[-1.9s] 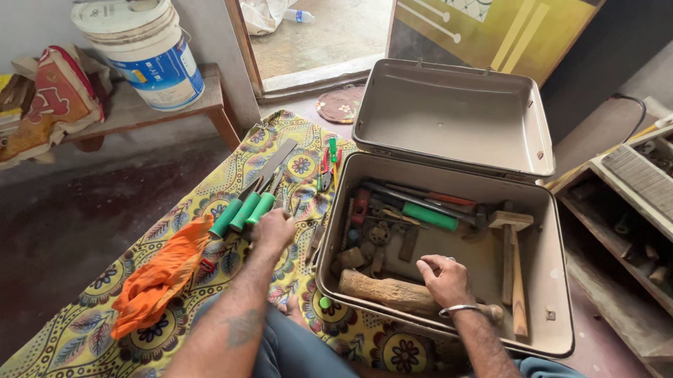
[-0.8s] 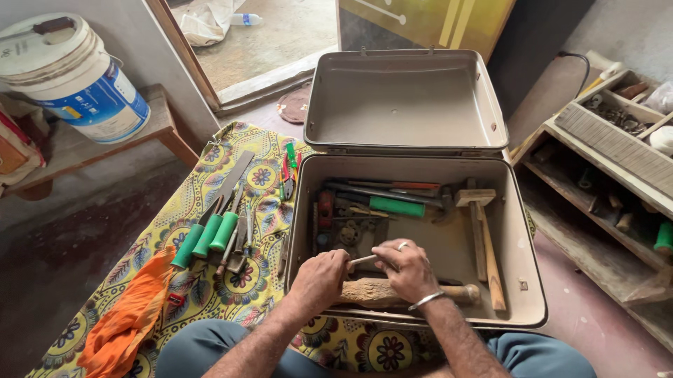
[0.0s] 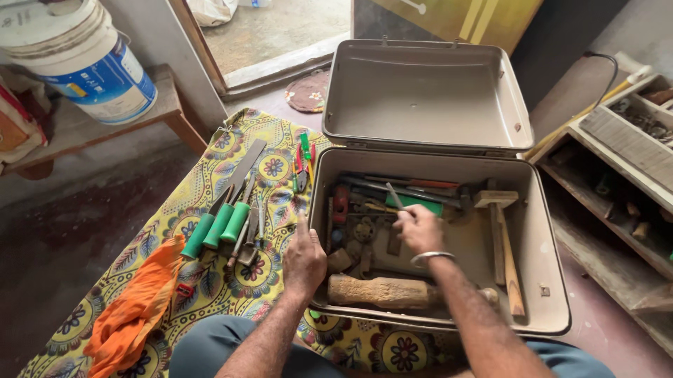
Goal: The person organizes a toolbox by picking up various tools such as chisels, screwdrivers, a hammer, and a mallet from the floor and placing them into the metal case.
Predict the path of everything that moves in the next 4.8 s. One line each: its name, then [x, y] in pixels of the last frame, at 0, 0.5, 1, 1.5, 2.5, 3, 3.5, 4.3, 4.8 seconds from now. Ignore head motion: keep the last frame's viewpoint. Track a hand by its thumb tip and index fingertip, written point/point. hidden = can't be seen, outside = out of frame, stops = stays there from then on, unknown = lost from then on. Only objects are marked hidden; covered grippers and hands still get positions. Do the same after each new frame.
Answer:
short narrow metal chisel: [396, 200] [329, 223] stops
flat tapered steel chisel: [261, 217] [261, 217] [261, 217] [299, 223] [386, 236] [412, 214] [424, 191] stops
left hand: [314, 234]/[302, 213] [311, 230]/[303, 214] [271, 230]/[270, 229] [263, 232]/[260, 233] [346, 242]/[344, 235] [327, 233]/[305, 209] [323, 236]/[302, 210] [256, 233]/[255, 233] [267, 235]/[263, 239]
right hand: [402, 211]/[400, 211] [349, 231]/[349, 226] [405, 260]/[408, 254] [404, 258]/[406, 252] [412, 249]/[416, 243] [436, 224]/[431, 232] [443, 207]/[455, 193] [400, 257]/[402, 251] [399, 257]/[400, 252]

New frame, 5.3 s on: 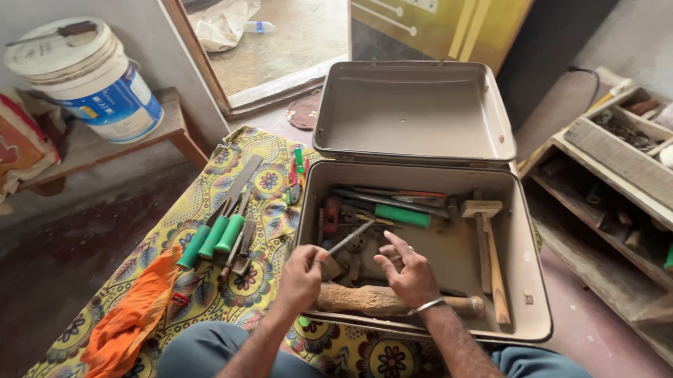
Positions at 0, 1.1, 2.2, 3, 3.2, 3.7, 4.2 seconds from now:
thin small metal file: [350, 237] [376, 248] [315, 258] hidden hidden hidden hidden
dark flat metal bar: [247, 235] [247, 235] [247, 235] [247, 235] [247, 235] [245, 226] [353, 253]
left hand: [322, 253]/[324, 258] [302, 241]/[300, 232] [297, 231]/[298, 226] [247, 234]/[244, 236] [253, 250]/[239, 250] [255, 238]/[250, 249] [349, 274]/[355, 284]
right hand: [379, 258]/[386, 234] [398, 243]/[397, 258] [318, 271]/[311, 265] [381, 264]/[384, 263] [378, 263]/[381, 261] [379, 263]/[381, 262] [354, 299]/[379, 228]

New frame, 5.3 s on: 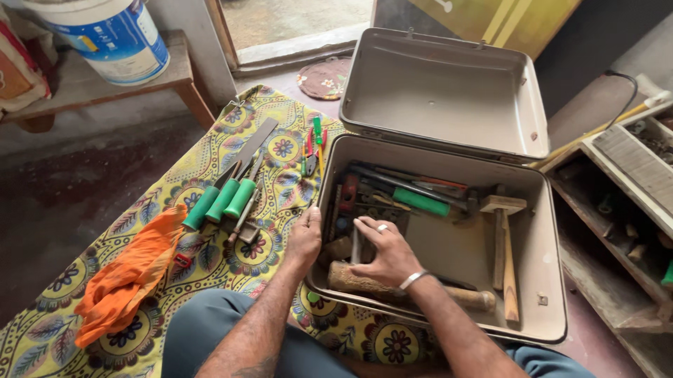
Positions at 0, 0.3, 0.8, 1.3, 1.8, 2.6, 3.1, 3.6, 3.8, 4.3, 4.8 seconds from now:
dark flat metal bar: [356, 245] [346, 240] [329, 233] stops
green-handled narrow file: [223, 201] [223, 201] [223, 201] [223, 201] [224, 197] [400, 262] [383, 252] [351, 239] stops
green-handled slim file: [240, 198] [240, 198] [240, 198] [240, 198] [240, 198] [240, 198] [240, 198] [240, 198] [240, 198] [251, 193] [260, 190]
left hand: [315, 208]/[321, 210] [317, 209]/[319, 206] [320, 208]/[319, 204] [248, 209]/[235, 197] [260, 199]/[249, 212] [391, 272]/[384, 265] [314, 207]/[318, 222] [312, 210]/[322, 224] [313, 210]/[321, 224] [283, 198]/[267, 188] [262, 197]/[256, 209]
right hand: [353, 271]/[359, 220] [325, 253]/[328, 213] [398, 255]/[405, 241] [401, 249]/[404, 244] [399, 246]/[403, 243] [397, 249]/[397, 238] [386, 243]/[384, 241] [347, 228]/[364, 234] [372, 237]/[378, 238] [400, 251]/[404, 251] [398, 249]/[401, 250]

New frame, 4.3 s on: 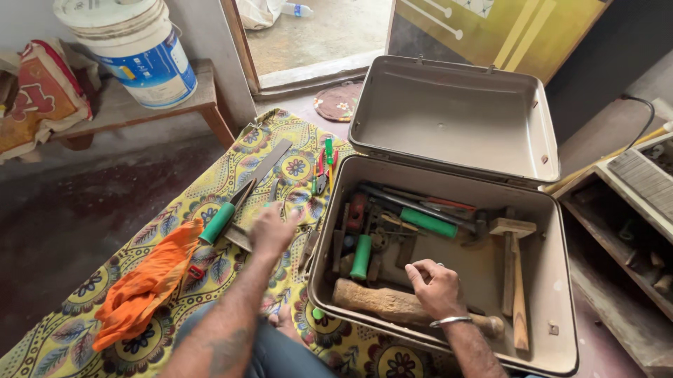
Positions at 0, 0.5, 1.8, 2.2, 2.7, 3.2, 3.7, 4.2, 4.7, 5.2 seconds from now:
green-handled slim file: [266, 211] [271, 207] [389, 279] [339, 252] stops
green-handled wide tapered file: [218, 223] [218, 223] [218, 223] [218, 223] [218, 223] [224, 210] [249, 207] [403, 278] [406, 287] [413, 269]
left hand: [293, 215]/[278, 204] [273, 213]/[268, 224] [325, 228]/[321, 225] [325, 229]/[324, 225] [324, 229]/[322, 223] [235, 213]/[223, 206] [255, 213]/[251, 225] [398, 292]/[392, 260] [327, 227]/[320, 223] [327, 225]/[326, 224]
right hand: [407, 268]/[412, 268] [405, 267]/[409, 267] [386, 265]/[392, 258] [335, 246]/[351, 228] [400, 272]/[407, 261] [402, 273]/[408, 264] [400, 273]/[405, 266] [399, 272]/[400, 268] [399, 267]/[401, 264] [411, 255]/[413, 255]

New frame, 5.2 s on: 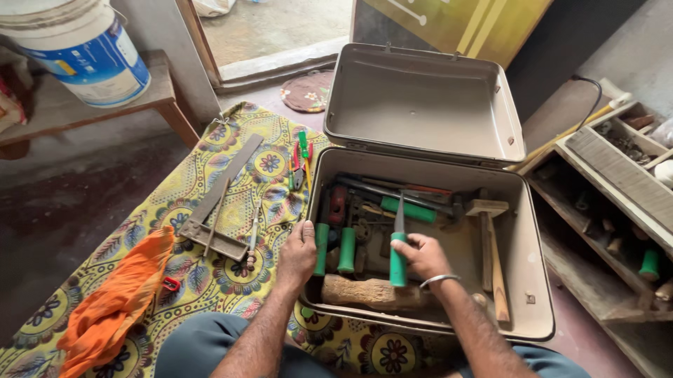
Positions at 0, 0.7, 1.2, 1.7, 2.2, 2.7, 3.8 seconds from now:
green-handled narrow file: [347, 250] [347, 250] [347, 250] [354, 245] [435, 192] stops
green-handled slim file: [320, 249] [320, 249] [320, 249] [320, 249] [320, 249] [320, 249] [420, 198]
green-handled wide tapered file: [399, 258] [430, 202] [441, 187] stops
right hand: [394, 244]/[395, 244] [429, 213]/[425, 200] [373, 210]/[382, 209] [349, 248]/[366, 224] [451, 199]/[443, 183] [363, 209]/[372, 200] [424, 207]/[418, 192]

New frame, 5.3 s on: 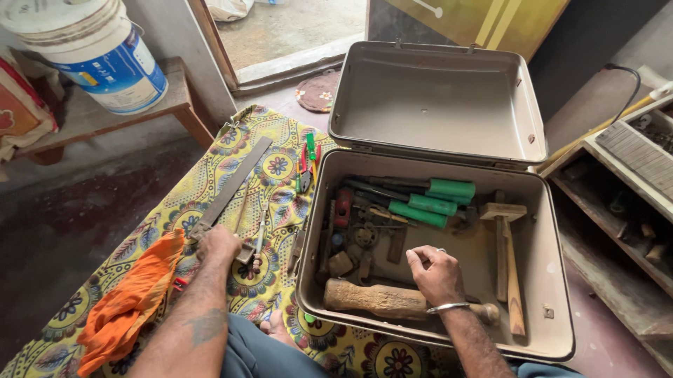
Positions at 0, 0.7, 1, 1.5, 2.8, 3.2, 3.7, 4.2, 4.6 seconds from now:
long thin rusty round file: [241, 213] [424, 250] [416, 259] [425, 230] hidden hidden hidden hidden hidden
left hand: [235, 239]/[225, 244] [395, 281]/[390, 280] [332, 240]/[325, 224] [310, 232]/[307, 230] [308, 234]/[305, 232] [274, 222]/[272, 216] [308, 245]/[295, 242] [300, 246]/[296, 245] [301, 253]/[293, 247]
right hand: [409, 252]/[412, 254] [410, 250]/[405, 249] [412, 247]/[408, 245] [423, 227]/[421, 218] [393, 259]/[397, 253] [406, 260]/[410, 255] [402, 259]/[405, 256] stops

